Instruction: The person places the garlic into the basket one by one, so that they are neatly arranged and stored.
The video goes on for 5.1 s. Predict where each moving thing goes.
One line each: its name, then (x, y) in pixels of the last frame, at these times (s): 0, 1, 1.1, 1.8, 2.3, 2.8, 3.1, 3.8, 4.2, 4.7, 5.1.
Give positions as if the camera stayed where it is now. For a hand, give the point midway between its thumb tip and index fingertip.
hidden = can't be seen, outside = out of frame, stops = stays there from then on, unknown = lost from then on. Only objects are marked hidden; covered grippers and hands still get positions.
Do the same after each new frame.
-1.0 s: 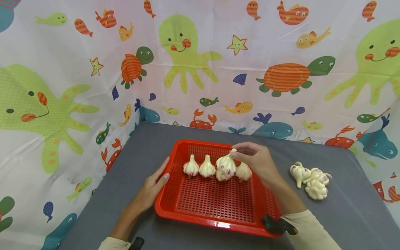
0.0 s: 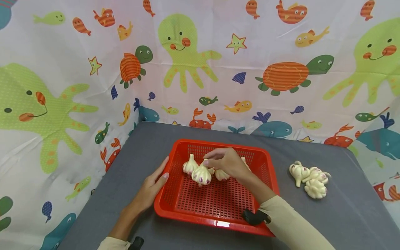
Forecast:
white garlic bulb with purple streaks: (202, 175) (190, 183) stops
right hand: (204, 161) (193, 169) (191, 171) (191, 171) (191, 171) (194, 169) (196, 168) (209, 164) (228, 166) (251, 168) (267, 169)

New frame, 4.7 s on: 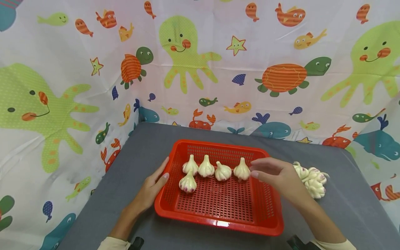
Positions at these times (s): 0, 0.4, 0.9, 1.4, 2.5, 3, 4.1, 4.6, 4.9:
right hand: (251, 167) (267, 169) (284, 175) (301, 177) (322, 183) (316, 182) (311, 187) (312, 185) (314, 183)

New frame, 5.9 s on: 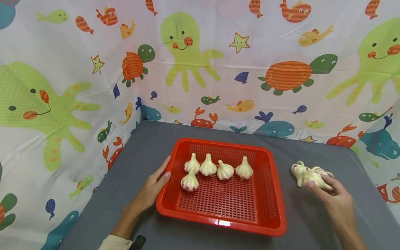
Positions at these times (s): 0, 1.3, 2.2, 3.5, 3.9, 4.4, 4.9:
white garlic bulb with purple streaks: (314, 180) (307, 172) (288, 167) (270, 164) (263, 161) (247, 160) (231, 163)
right hand: (312, 178) (304, 172) (291, 161) (276, 148) (269, 144) (253, 145) (239, 149)

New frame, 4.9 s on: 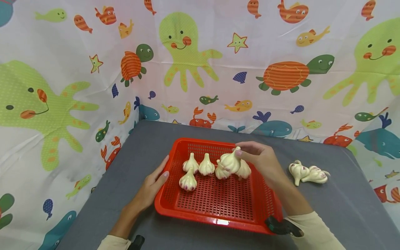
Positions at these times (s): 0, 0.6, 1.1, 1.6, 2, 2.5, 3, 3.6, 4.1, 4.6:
white garlic bulb with purple streaks: (229, 162) (222, 168) (215, 176) (207, 183) stops
right hand: (237, 149) (228, 155) (219, 164) (212, 172) (209, 174) (209, 172) (214, 167) (227, 163) (248, 163) (268, 166)

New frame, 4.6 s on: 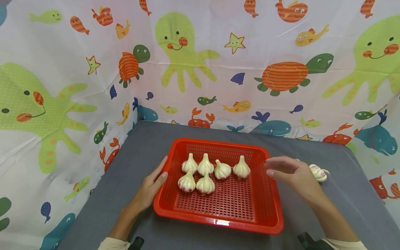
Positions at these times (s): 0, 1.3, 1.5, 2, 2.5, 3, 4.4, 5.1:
white garlic bulb with purple streaks: (318, 173) (318, 173) (318, 173) (317, 173) (315, 174) (320, 179) (311, 184) (305, 179)
right hand: (267, 165) (308, 167) (312, 169) (313, 169) (313, 174) (317, 175) (311, 174) (308, 166)

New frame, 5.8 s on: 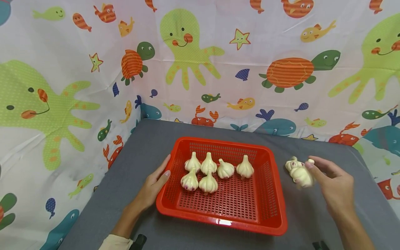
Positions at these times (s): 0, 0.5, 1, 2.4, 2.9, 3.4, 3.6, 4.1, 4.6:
white garlic bulb with purple streaks: (303, 175) (295, 171) (283, 164) (240, 162) (235, 173) (229, 180) (228, 182) stops
right hand: (308, 160) (302, 155) (290, 148) (245, 148) (237, 158) (232, 167) (231, 169) stops

